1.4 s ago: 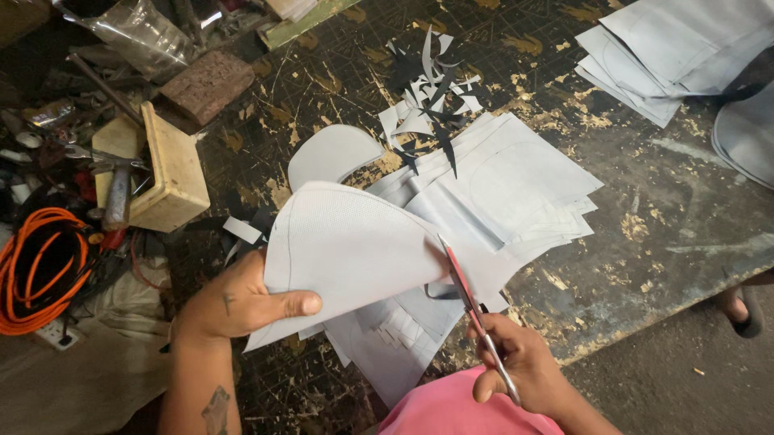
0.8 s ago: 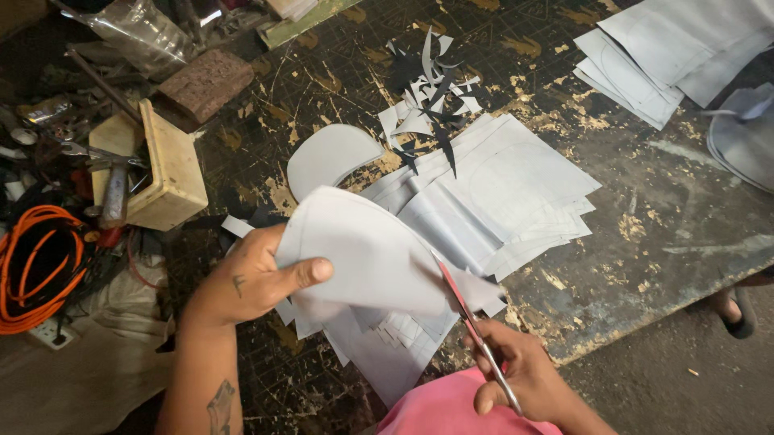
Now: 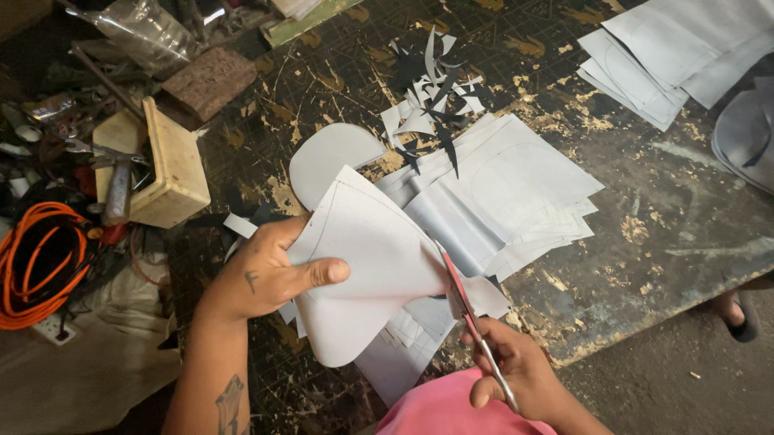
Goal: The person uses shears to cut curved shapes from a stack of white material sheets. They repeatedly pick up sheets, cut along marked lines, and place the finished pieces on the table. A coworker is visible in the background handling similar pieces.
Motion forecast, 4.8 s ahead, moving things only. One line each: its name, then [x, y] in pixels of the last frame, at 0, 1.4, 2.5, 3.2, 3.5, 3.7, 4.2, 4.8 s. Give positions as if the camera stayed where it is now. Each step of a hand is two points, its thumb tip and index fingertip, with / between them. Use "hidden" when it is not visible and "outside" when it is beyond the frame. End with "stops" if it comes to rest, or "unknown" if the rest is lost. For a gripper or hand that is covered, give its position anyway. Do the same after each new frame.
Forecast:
red and silver shears: [470, 319] [482, 327] [476, 317] [480, 315] [477, 313] [477, 314] [477, 313] [505, 304]
white sheet with marked curved outline: [365, 261] [375, 282] [373, 282] [380, 300] [377, 302] [374, 304] [375, 314] [397, 266]
left hand: [342, 268]/[351, 233] [376, 258]/[380, 245] [374, 265]/[385, 236] [403, 288]/[406, 263] [400, 289]/[405, 264] [398, 291]/[405, 262] [402, 303]/[417, 265] [361, 277]/[359, 263]
right hand: [474, 404]/[466, 344] [486, 401]/[471, 335] [476, 401]/[472, 344] [480, 396]/[466, 333] [473, 394]/[468, 338] [469, 396]/[469, 340] [469, 394]/[472, 342] [482, 367]/[489, 335]

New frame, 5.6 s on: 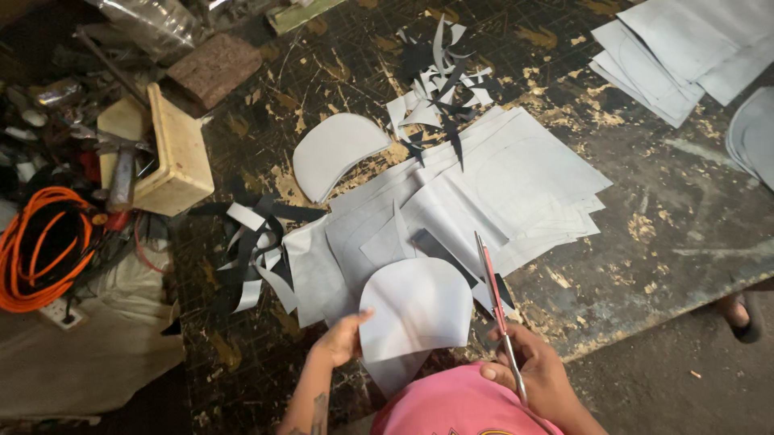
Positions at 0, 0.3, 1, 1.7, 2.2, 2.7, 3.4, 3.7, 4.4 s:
red and silver shears: [498, 314] [509, 317] [499, 331] [483, 325] [483, 322] [487, 319] [511, 312] [509, 316] [512, 310]
white sheet with marked curved outline: [416, 307] [408, 281] [406, 256] [394, 254] [393, 255] [397, 252] [425, 264] [423, 270] [432, 274]
left hand: [371, 310]/[386, 320] [402, 305]/[410, 281] [440, 282]/[453, 274] [433, 276]/[449, 276] [432, 276]/[444, 285] [428, 285]/[430, 287] [413, 299]/[420, 296] [412, 300]/[420, 297] [423, 306]/[429, 298]
right hand: [481, 372]/[491, 343] [487, 380]/[496, 341] [508, 402]/[488, 349] [492, 402]/[479, 343] [490, 400]/[480, 354] [481, 393]/[485, 355] [514, 397]/[496, 329] [505, 395]/[498, 331] [493, 378]/[500, 340]

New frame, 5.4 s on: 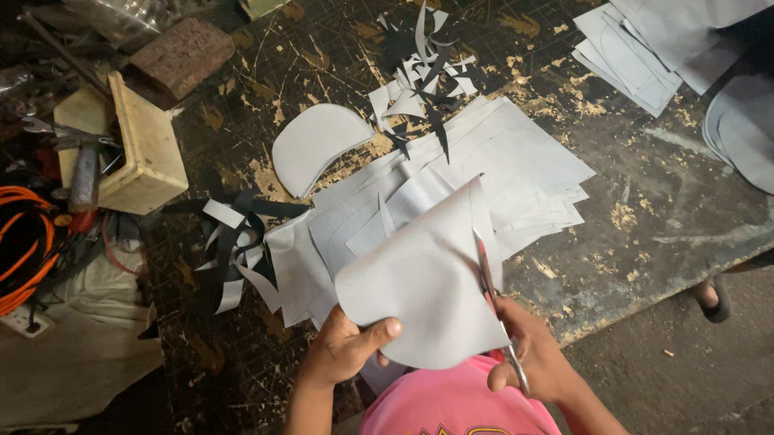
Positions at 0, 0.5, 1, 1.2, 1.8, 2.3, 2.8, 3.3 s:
red and silver shears: [492, 300] [492, 290] [492, 279] [491, 277] [490, 276] [492, 299] [493, 296] [493, 293]
white sheet with marked curved outline: [426, 283] [433, 289] [431, 290] [435, 293] [436, 285] [419, 297] [425, 299] [428, 301]
left hand: [399, 321]/[403, 315] [405, 336]/[406, 328] [408, 343]/[411, 327] [414, 346]/[415, 335] [395, 354]/[400, 328] [407, 346]/[414, 327] [416, 348]/[422, 326] [417, 348]/[425, 331]
right hand: [495, 386]/[480, 305] [498, 382]/[476, 306] [480, 372]/[480, 321] [479, 369]/[480, 320] [475, 366]/[478, 322] [495, 376]/[477, 316] [484, 370]/[479, 320] [469, 362]/[477, 322]

